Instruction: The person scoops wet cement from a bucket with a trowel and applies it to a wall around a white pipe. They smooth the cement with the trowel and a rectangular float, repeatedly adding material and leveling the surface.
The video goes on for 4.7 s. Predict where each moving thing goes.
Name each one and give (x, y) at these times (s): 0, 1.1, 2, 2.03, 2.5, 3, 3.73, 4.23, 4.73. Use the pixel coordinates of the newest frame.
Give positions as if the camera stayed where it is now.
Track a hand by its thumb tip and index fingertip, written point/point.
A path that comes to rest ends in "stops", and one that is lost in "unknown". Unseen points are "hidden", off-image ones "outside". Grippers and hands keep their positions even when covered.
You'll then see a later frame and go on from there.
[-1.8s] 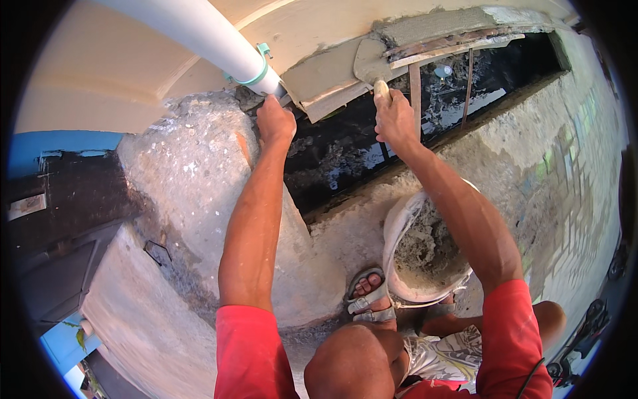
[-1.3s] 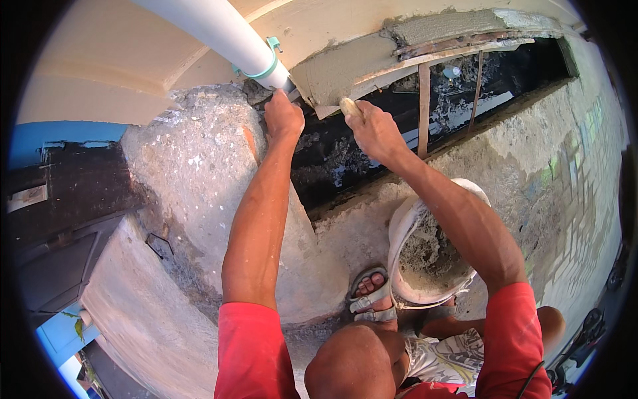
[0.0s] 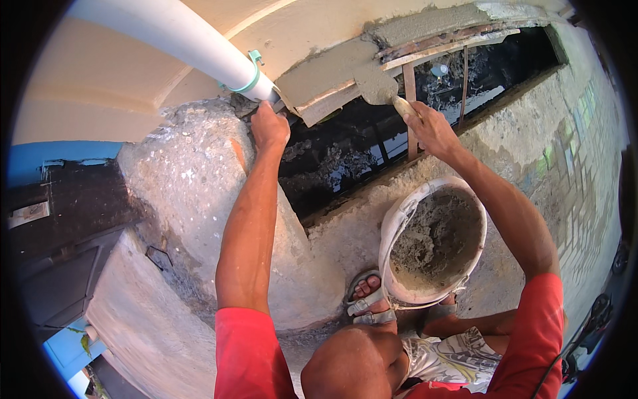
pointed trowel with wooden handle: (381, 89) (417, 121) (317, 97) (317, 98) (358, 84) (357, 78) (353, 77) (404, 92) (344, 130)
rectangular plastering float: (285, 101) (281, 96) (195, 187) (196, 189) (189, 224) (207, 239) (217, 241) (210, 253) (217, 274)
left hand: (281, 114)/(271, 107) (276, 109)/(266, 104) (198, 220)/(182, 195) (197, 221)/(182, 197) (195, 247)/(183, 235) (212, 259)/(197, 249) (225, 262)/(207, 250) (218, 272)/(205, 264) (222, 290)/(210, 278)
right hand: (406, 117)/(410, 110) (452, 149)/(451, 138) (352, 117)/(354, 108) (354, 116)/(356, 107) (393, 109)/(393, 98) (383, 101)/(386, 97) (381, 95)/(383, 90) (437, 115)/(434, 105) (426, 160)/(408, 128)

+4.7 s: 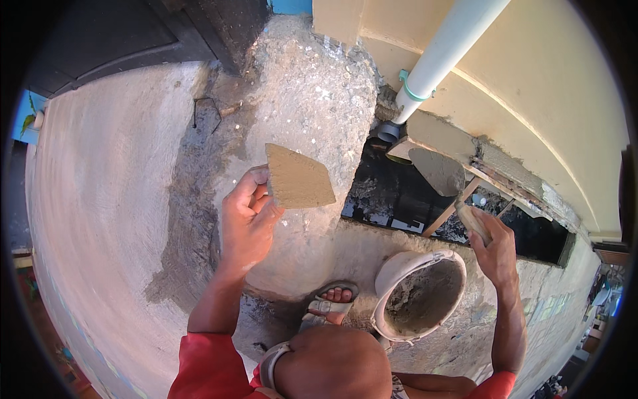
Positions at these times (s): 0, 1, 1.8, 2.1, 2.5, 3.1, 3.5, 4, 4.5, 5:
pointed trowel with wooden handle: (446, 180) (450, 286) (417, 302) (407, 305) (421, 311) (438, 193) (416, 128) (413, 111) (410, 101) (419, 110)
rectangular plastering float: (297, 180) (258, 183) (342, 225) (287, 186) (253, 158) (390, 188) (394, 148) (393, 135) (392, 131) (394, 128)
left hand: (288, 195)/(282, 176) (247, 188)/(239, 162) (329, 228)/(328, 208) (272, 184)/(271, 164) (247, 155)/(243, 139) (387, 196)/(382, 182) (394, 156)/(387, 146) (393, 145)/(386, 136) (395, 140)/(386, 131) (397, 135)/(388, 127)
right hand: (474, 234)/(478, 210) (461, 312)/(461, 302) (429, 331)/(430, 317) (423, 339)/(427, 322) (437, 352)/(439, 337) (474, 244)/(469, 221) (449, 149)/(441, 145) (453, 116)/(446, 126) (459, 109)/(450, 119) (472, 130)/(456, 131)

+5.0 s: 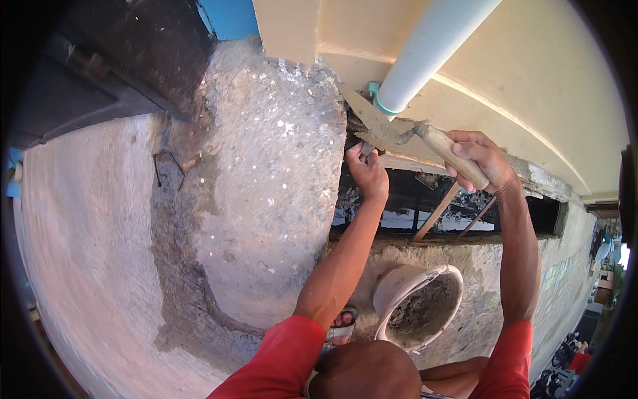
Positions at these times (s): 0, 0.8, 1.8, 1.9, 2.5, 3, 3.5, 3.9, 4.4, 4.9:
pointed trowel with wooden handle: (397, 131) (435, 139) (442, 161) (441, 161) (432, 166) (385, 133) (394, 116) (390, 124) (394, 113) (384, 142)
rectangular plastering float: (370, 143) (367, 135) (370, 120) (370, 118) (385, 117) (283, 208) (288, 210) (287, 213) (294, 213) (296, 212)
left hand: (373, 150)/(363, 142) (370, 143)/(358, 140) (374, 128)/(361, 123) (374, 128)/(361, 123) (387, 131)/(373, 122) (292, 233)/(270, 228) (297, 234)/(273, 227) (294, 235)/(273, 232) (299, 234)/(279, 230) (299, 236)/(279, 231)
right hand: (458, 148)/(440, 147) (480, 196)/(470, 166) (480, 215)/(477, 185) (478, 214)/(476, 184) (466, 207)/(461, 183) (422, 168)/(417, 156) (436, 153)/(429, 133) (440, 155)/(429, 134) (442, 149)/(434, 126) (421, 171)/(419, 164)

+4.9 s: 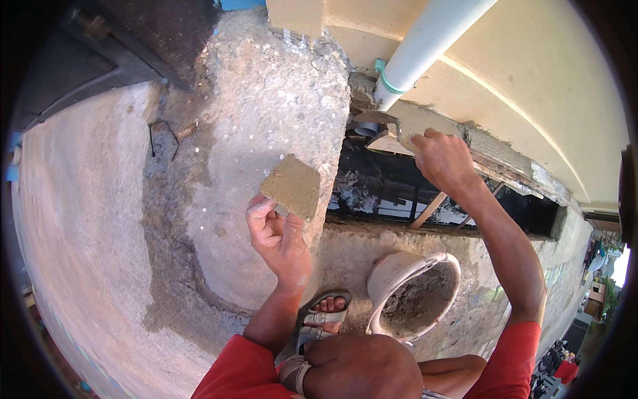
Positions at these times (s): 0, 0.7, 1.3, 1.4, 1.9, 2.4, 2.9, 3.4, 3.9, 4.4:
pointed trowel with wooden handle: (387, 122) (398, 85) (492, 231) (487, 284) (446, 281) (425, 307) (420, 325) (407, 318) (401, 315) (431, 286)
rectangular plastering float: (291, 187) (303, 194) (187, 188) (191, 177) (215, 192) stops
white cement bucket: (415, 295) (415, 295) (415, 295) (415, 295) (415, 295) (418, 312) (417, 310) (419, 313) (419, 295) (411, 310)
left hand: (294, 210)/(272, 205) (306, 219)/(284, 207) (184, 177)/(172, 156) (189, 170)/(178, 150) (405, 271)/(401, 241) (400, 300)/(417, 281) (398, 298)/(414, 278) (397, 310)/(422, 292) (398, 281)/(400, 260) (393, 305)/(388, 274)
right hand: (424, 153)/(421, 146) (443, 126)/(438, 107) (516, 305)/(527, 268) (511, 341)/(521, 309) (451, 313)/(452, 297) (438, 333)/(435, 321) (433, 364)/(433, 347) (410, 350)/(415, 331) (417, 357)/(411, 339) (455, 349)/(455, 319)

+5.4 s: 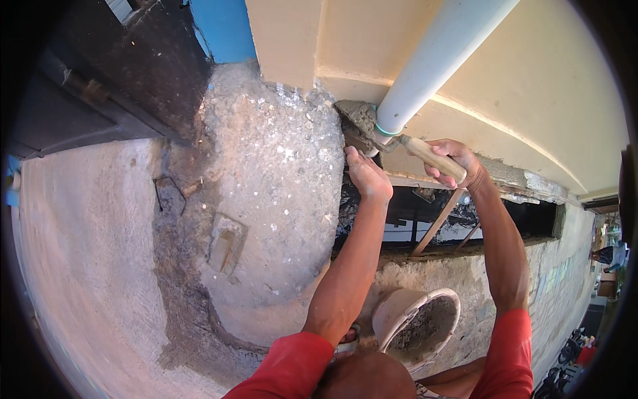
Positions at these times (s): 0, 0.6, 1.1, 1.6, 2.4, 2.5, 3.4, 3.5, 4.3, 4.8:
pointed trowel with wooden handle: (379, 130) (378, 134) (410, 139) (395, 126) (374, 104) (385, 108) (352, 109) (357, 105) (365, 145) (365, 117)
left hand: (346, 148)/(348, 146) (338, 140)/(350, 134) (338, 140)/(351, 137) (345, 148)/(349, 143) (358, 140)/(351, 137) (359, 143)/(351, 139) (369, 138)/(356, 132) (370, 137)/(356, 131) (390, 214)/(369, 205) (394, 211)/(373, 203)
right hand: (436, 143)/(412, 152) (437, 143)/(409, 151) (478, 182)/(463, 163) (456, 138)/(437, 137) (460, 114)/(432, 94) (469, 122)/(438, 98) (407, 112)/(398, 107) (417, 110)/(406, 104) (407, 167)/(406, 164) (419, 114)/(414, 110)

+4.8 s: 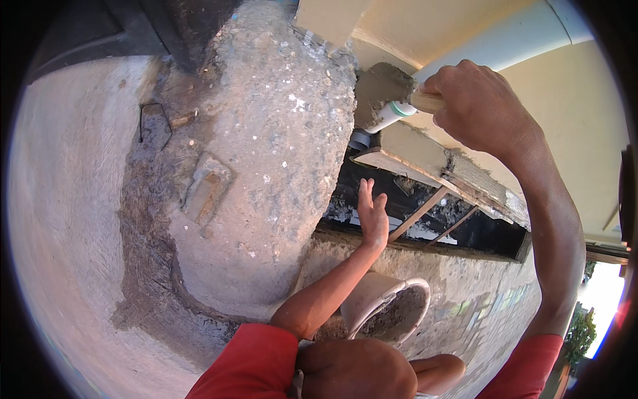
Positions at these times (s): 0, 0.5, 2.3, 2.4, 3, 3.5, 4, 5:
pointed trowel with wooden handle: (395, 88) (402, 141) (372, 117) (371, 117) (344, 122) (439, 321) (405, 303) (384, 320)
white cement bucket: (387, 310) (387, 310) (387, 310) (387, 310) (387, 310) (387, 310) (390, 322) (395, 324)
left hand: (385, 192)/(363, 179) (379, 191)/(358, 178) (349, 247)/(340, 223) (349, 248)/(339, 224) (351, 236)/(348, 224) (367, 255)/(362, 235) (386, 306)/(402, 281) (399, 312)/(423, 295)
right hand: (450, 101)/(444, 96) (448, 178)/(437, 166) (362, 168)/(377, 151) (361, 165)/(375, 149) (353, 180)/(359, 158) (457, 368)/(464, 346) (404, 333)/(411, 318) (385, 354)/(387, 336)

